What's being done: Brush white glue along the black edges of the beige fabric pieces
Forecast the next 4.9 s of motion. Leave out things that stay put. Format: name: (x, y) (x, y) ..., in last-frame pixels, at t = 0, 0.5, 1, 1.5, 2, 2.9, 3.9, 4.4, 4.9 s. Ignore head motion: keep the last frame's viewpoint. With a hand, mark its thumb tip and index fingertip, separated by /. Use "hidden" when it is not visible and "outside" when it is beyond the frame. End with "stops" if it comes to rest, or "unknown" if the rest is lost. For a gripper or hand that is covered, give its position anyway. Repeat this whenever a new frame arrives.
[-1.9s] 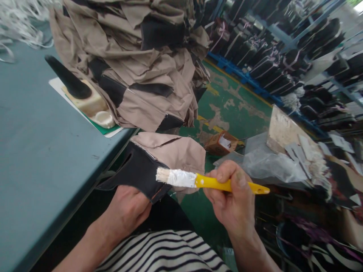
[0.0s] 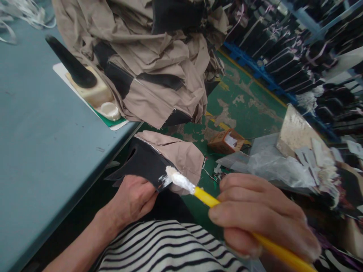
yellow-handled brush: (214, 202) (210, 192) (197, 195) (198, 189) (192, 182) (205, 171) (257, 212) hidden hidden
beige fabric piece with black edge: (160, 160) (158, 163) (158, 167) (158, 170) (161, 172) (163, 173) (177, 209) outside hidden
left hand: (153, 183)/(150, 201) (150, 187)/(148, 204) (151, 194)/(148, 212) (152, 198)/(150, 215) (153, 201)/(152, 218) (153, 197)/(150, 216) (155, 187)/(161, 179) unknown
right hand: (204, 236)/(195, 220) (218, 181)/(201, 196) (206, 175)/(197, 197) (196, 165)/(199, 191) (185, 157)/(189, 178) (205, 148)/(203, 169) unknown

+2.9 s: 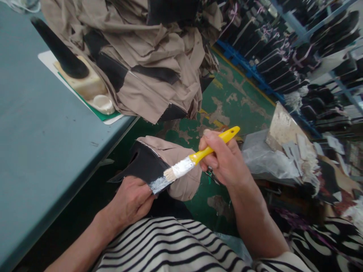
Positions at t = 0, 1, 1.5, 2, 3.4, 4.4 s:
yellow-handled brush: (200, 155) (247, 168) hidden hidden hidden hidden
beige fabric piece with black edge: (160, 162) (176, 185) (176, 227) hidden hidden (170, 218)
left hand: (150, 185)/(148, 203) (154, 162)/(159, 159) unknown

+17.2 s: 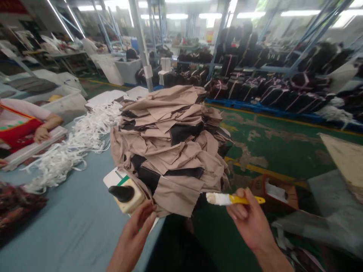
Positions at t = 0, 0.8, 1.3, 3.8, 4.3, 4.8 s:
yellow-handled brush: (235, 199) (245, 177) (246, 177) hidden outside outside
beige fabric piece with black edge: (170, 193) (179, 194) (182, 185) outside outside outside
left hand: (153, 218)/(154, 206) (170, 179)/(168, 185) (185, 185)/(187, 191) outside outside unknown
right hand: (246, 192)/(239, 202) (252, 167)/(248, 177) (252, 169)/(246, 177) unknown

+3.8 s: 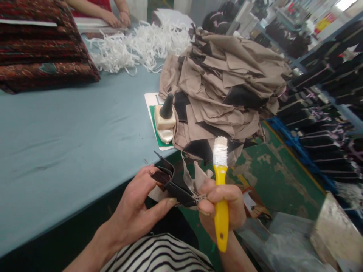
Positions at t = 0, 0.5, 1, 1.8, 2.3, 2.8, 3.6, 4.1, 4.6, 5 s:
yellow-handled brush: hidden (209, 195) (226, 194) (206, 203) (196, 204) (199, 211) (203, 201) (195, 196) (184, 190) (178, 191)
beige fabric piece with black edge: (179, 187) (179, 192) (182, 189) (164, 196) (159, 199) (159, 218) (169, 210) (164, 197) (157, 188) (149, 186)
left hand: (172, 195)/(172, 188) (180, 196)/(181, 200) unknown

